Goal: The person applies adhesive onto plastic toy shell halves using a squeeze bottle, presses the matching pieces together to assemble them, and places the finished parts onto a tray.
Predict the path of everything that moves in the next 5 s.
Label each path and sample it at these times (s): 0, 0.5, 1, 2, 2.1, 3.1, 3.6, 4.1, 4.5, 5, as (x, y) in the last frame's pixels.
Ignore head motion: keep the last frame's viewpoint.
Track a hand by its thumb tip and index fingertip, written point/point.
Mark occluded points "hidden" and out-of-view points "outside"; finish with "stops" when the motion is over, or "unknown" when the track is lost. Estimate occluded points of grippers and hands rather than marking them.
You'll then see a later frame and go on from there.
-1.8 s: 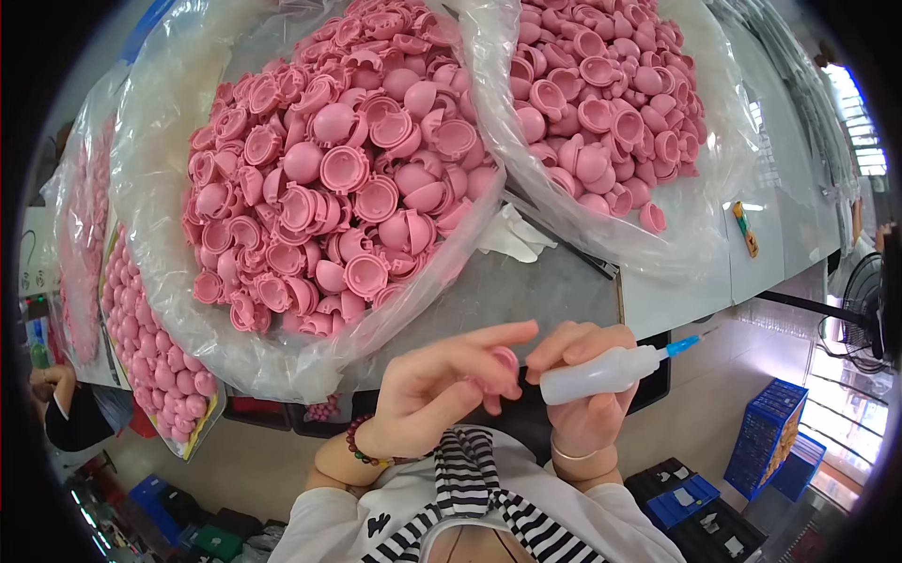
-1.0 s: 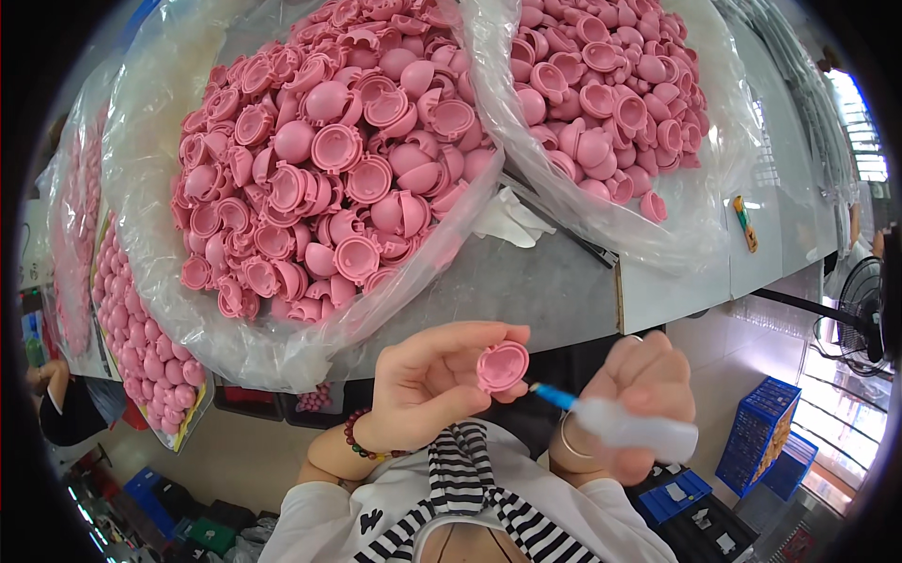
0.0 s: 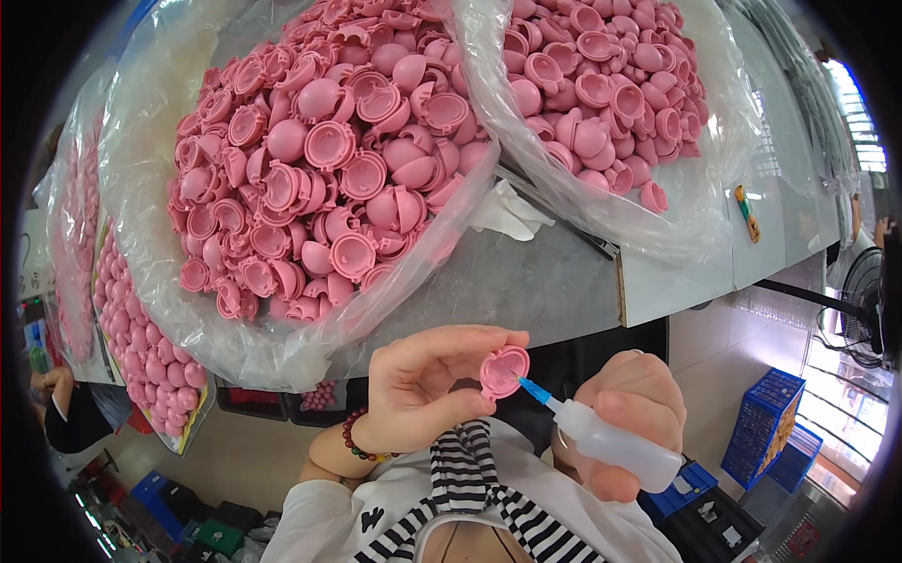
squeeze glue bottle with blue nozzle: (615, 443) (597, 445) (751, 231) (747, 231) (747, 231) (747, 231) (751, 227) (723, 317) (589, 289) (619, 369)
crumpled white tissue: (507, 213) (507, 213) (507, 213) (507, 213) (507, 213) (507, 213) (507, 213) (507, 213) (507, 213) (523, 359)
pink plastic shell half: (505, 370) (486, 355) (495, 381) (482, 354) (485, 353) (495, 369) (458, 375) (447, 391) (459, 411) (462, 403)
pink plastic shell half: (654, 197) (654, 197) (654, 197) (567, 302) (563, 307) (497, 377) (437, 387) (424, 405) (440, 426) (444, 415)
left hand: (485, 407)/(496, 336) (474, 397)/(467, 326) (469, 414)/(489, 339) (478, 397)/(476, 329) (481, 397)/(481, 329) (513, 410)/(511, 352) (414, 402)/(481, 350) (446, 440)/(464, 368) (489, 450)/(469, 396) (496, 433)/(472, 385)
right hand: (597, 514)/(601, 394) (588, 501)/(583, 399) (737, 231)/(764, 230) (567, 335)/(565, 293) (567, 338)/(568, 296) (564, 378)/(572, 376) (761, 234)/(760, 227) (761, 337)/(734, 276) (553, 300)/(562, 269) (612, 404)/(583, 346)

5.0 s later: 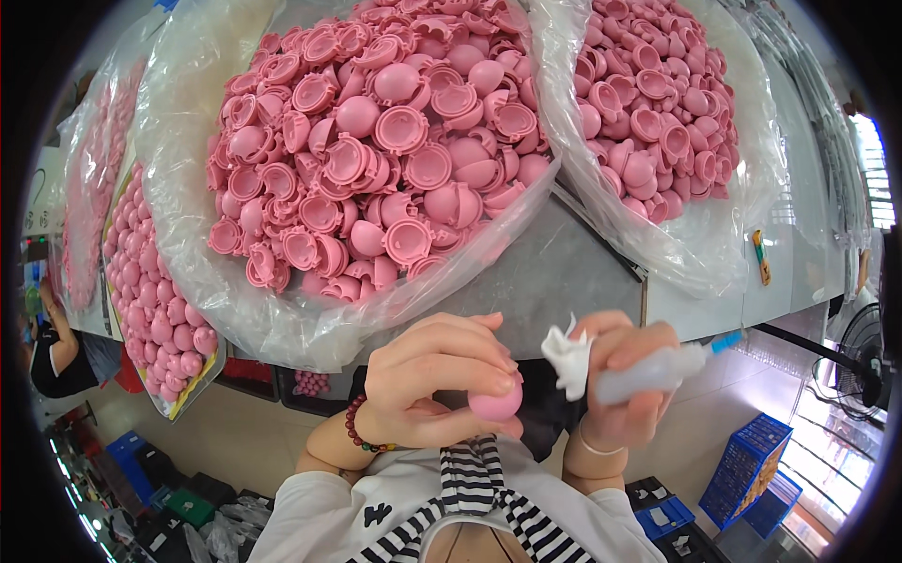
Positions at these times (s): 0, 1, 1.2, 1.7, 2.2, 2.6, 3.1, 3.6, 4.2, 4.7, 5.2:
squeeze glue bottle with blue nozzle: (651, 373) (579, 276) (618, 282) (613, 287) (610, 372) (632, 389) (652, 376) (630, 454) (642, 440) (624, 440) (758, 271)
crumpled white tissue: (568, 358) (553, 221) (590, 224) (577, 232) (556, 235) stops
pink plastic shell half: (495, 397) (499, 389) (296, 407) hidden hidden hidden hidden hidden hidden hidden hidden
pink plastic shell half: (495, 401) (487, 400) (284, 415) hidden hidden hidden hidden hidden hidden hidden hidden
pink plastic shell half: (265, 267) (265, 267) (265, 267) (267, 260) (509, 370) (533, 363) (536, 375) (529, 371) (534, 375) (519, 361) (520, 376)
left hand: (520, 430)/(511, 380) (516, 418)/(504, 366) (309, 380)/(282, 342) (270, 280)/(251, 263) (488, 393)/(497, 368) (523, 384)/(534, 362) (517, 398)/(539, 338) (508, 403)/(528, 343) (516, 404)/(534, 344) (506, 395)/(515, 336) (500, 405)/(516, 333)
right hand: (635, 408)/(611, 355) (557, 284)/(569, 253) (602, 282)/(605, 256) (594, 284)/(600, 263) (607, 392)/(575, 340) (598, 420)/(585, 368) (646, 410)/(655, 330) (579, 516)/(606, 418) (610, 510)/(620, 399) (621, 497)/(622, 402) (745, 272)/(764, 272)

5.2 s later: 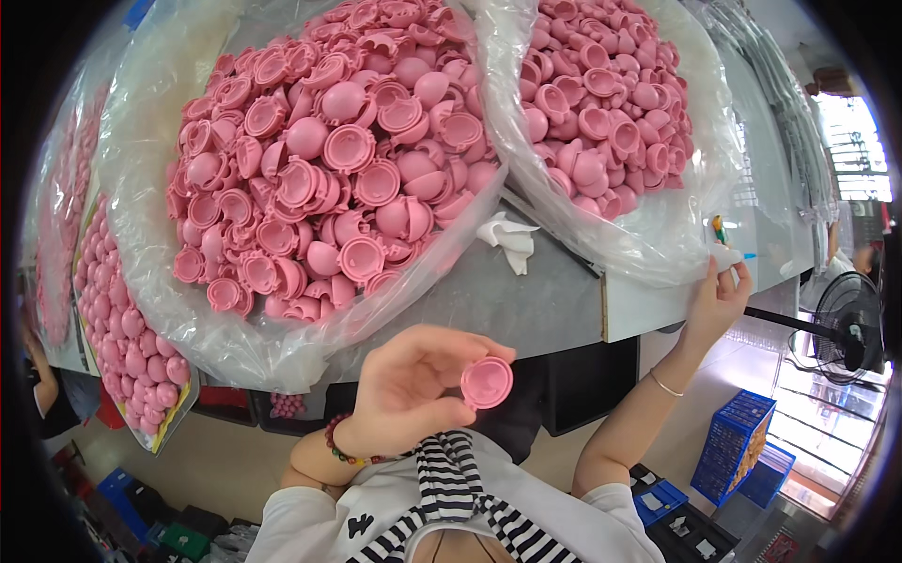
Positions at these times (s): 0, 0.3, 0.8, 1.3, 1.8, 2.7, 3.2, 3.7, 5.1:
squeeze glue bottle with blue nozzle: (723, 258) (728, 261) (728, 261) (728, 261) (728, 261) (723, 240) (746, 322) (687, 345) (614, 460)
pink plastic shell half: (486, 383) (480, 367) (478, 374) (493, 372) (501, 375) (470, 394) (273, 429) hidden hidden
pink plastic shell half: hidden hidden (528, 333) (521, 379) (508, 378) (470, 397) (274, 432) hidden hidden
pink plastic shell half: (225, 294) (225, 294) (225, 294) (225, 294) (225, 294) (225, 294) (225, 294) (227, 291) (507, 387)
left hand: (470, 413)/(478, 341) (478, 404)/(475, 346) (473, 409)/(475, 349) (483, 397)/(491, 349) (502, 405)/(511, 351) (431, 422)/(496, 368) (266, 421)/(256, 386) (229, 309)/(211, 296) (487, 418)/(502, 360)
right hand: (710, 259)/(730, 258) (676, 247)/(700, 240) (539, 337)/(538, 316) (513, 386)/(530, 350) (507, 386)/(523, 363) (715, 251)/(724, 245) (745, 325)/(747, 299) (696, 362)/(689, 307) (597, 526)/(580, 422)

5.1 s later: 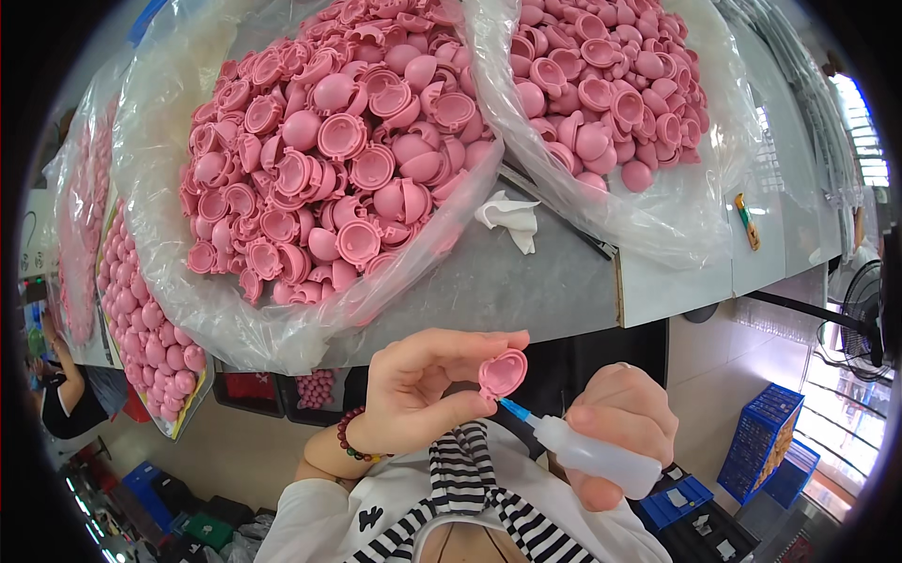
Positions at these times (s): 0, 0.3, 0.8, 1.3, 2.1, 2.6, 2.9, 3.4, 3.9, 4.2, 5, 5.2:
squeeze glue bottle with blue nozzle: (596, 455) (602, 444) (610, 434) (760, 265) (745, 232) (745, 232) (745, 232) (745, 232) (752, 234) (708, 307) (567, 404) (539, 410)
crumpled white tissue: (510, 220) (510, 220) (510, 220) (510, 220) (510, 220) (510, 220) (510, 220) (510, 220) (510, 220) (510, 220) (509, 344) (495, 335)
pink plastic shell half: (503, 372) (501, 374) (491, 378) (488, 371) (486, 386) (498, 386) (510, 376) (493, 378) (461, 391) (479, 389) (473, 359) (470, 358)
pink plastic shell half: (637, 176) (637, 176) (637, 176) (637, 176) (646, 188) (514, 384) (519, 374) (500, 383) (463, 393) (480, 393) (476, 364) (473, 361)
left hand: (486, 405)/(499, 343) (485, 410)/(498, 349) (480, 411)/(487, 353) (469, 393)/(489, 322) (481, 419)/(489, 363) (493, 414)/(499, 353) (507, 410)/(515, 351) (504, 432)/(508, 364) (449, 420)/(492, 357) (490, 432)/(493, 368) (491, 386)/(479, 329) (494, 378)/(479, 325)
right hand: (590, 526)/(577, 410) (605, 524)/(588, 404) (600, 502)/(595, 387) (755, 271)/(776, 268) (652, 207)/(663, 184) (523, 382)/(525, 368) (527, 388)/(528, 377) (710, 325)/(722, 318) (746, 230)/(748, 224) (711, 306)/(707, 266) (593, 451)/(544, 390) (538, 450)/(517, 392)

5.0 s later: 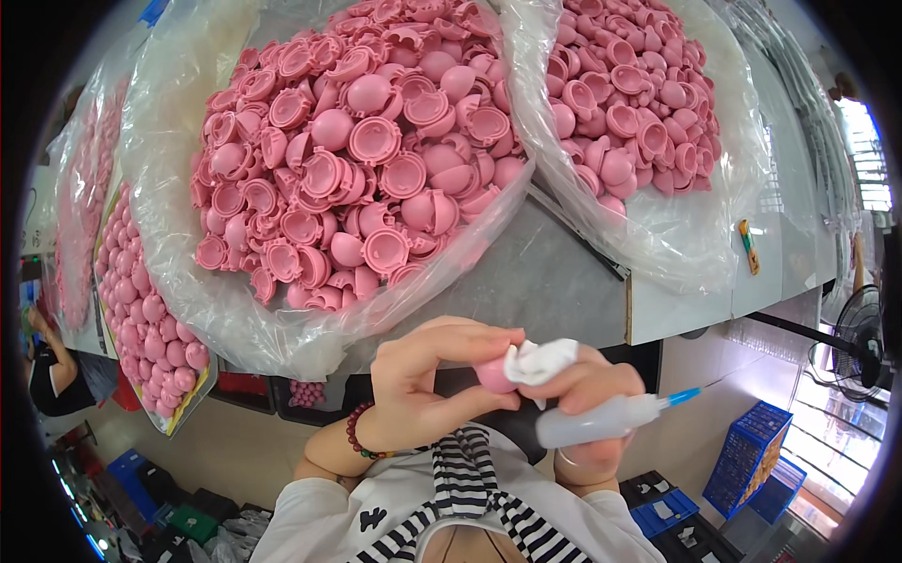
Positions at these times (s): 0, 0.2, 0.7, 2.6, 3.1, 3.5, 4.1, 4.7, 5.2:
squeeze glue bottle with blue nozzle: (599, 421) (571, 427) (555, 281) (661, 415) (622, 462) (623, 454) (653, 452) (753, 262) (753, 262)
crumpled white tissue: (540, 362) (525, 352) (537, 215) (531, 244) stops
pink plastic shell half: (495, 373) (491, 372) (451, 413) hidden hidden hidden hidden hidden hidden
pink plastic shell half: (496, 377) (493, 375) (438, 426) hidden hidden hidden hidden hidden hidden
pink plastic shell half: hidden hidden hidden (623, 166) (623, 166) (623, 166) (623, 166) (623, 166) (646, 184)
left hand: (507, 399)/(501, 344) (510, 390)/(501, 339) (464, 465)/(443, 390) (491, 404)/(509, 335) (497, 416)/(513, 354) (495, 423)/(510, 356) (488, 412)/(498, 338) (493, 411)/(497, 344) (496, 419)/(507, 354)
right hand: (609, 463)/(564, 405) (556, 462)/(536, 406) (553, 295)/(557, 266) (644, 436)/(654, 355) (583, 523)/(590, 419) (598, 521)/(598, 406) (647, 508)/(659, 417) (757, 268)/(786, 275) (636, 203)/(655, 173)

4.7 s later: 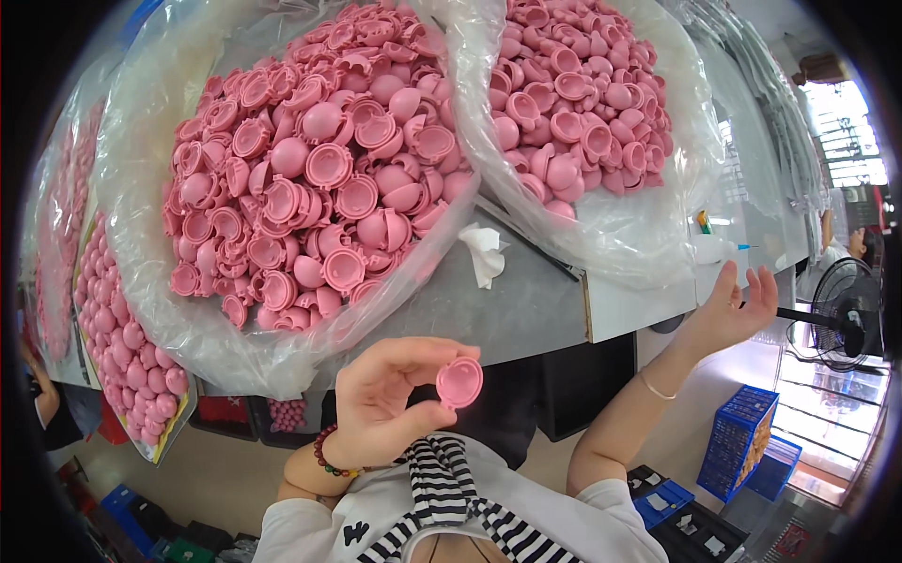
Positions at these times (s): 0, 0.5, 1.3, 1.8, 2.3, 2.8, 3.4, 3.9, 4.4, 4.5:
squeeze glue bottle with blue nozzle: (715, 251) (715, 251) (715, 251) (715, 251) (715, 251) (713, 244) (630, 330) (562, 382) (535, 334) (518, 309)
crumpled white tissue: (483, 253) (483, 253) (483, 253) (483, 253) (483, 253) (483, 253) (483, 253) (482, 342) (479, 296) (478, 267)
pink plastic shell half: (459, 383) (475, 393) (469, 381) (484, 380) (476, 388) (445, 390) (457, 410) (435, 380) (432, 382) (424, 387)
pink plastic shell half: (562, 170) (589, 184) (490, 384) (489, 377) (482, 388) (436, 395) (448, 418) (425, 388) (422, 390) (412, 396)
left hand: (457, 416)/(453, 351) (461, 424)/(465, 360) (464, 405)/(467, 357) (483, 411)/(488, 354) (485, 427)/(490, 366) (425, 422)/(472, 361) (468, 441)/(465, 391) (456, 407)/(431, 352) (458, 404)/(428, 359) (446, 410)/(414, 362)
right hand: (720, 254)/(751, 258) (585, 203)/(603, 172) (490, 391)/(497, 359) (486, 389)/(495, 373) (537, 389)/(544, 387) (707, 249)/(720, 242) (633, 342)/(609, 305) (555, 406)/(529, 356) (527, 345)/(514, 310) (506, 318)/(506, 275)

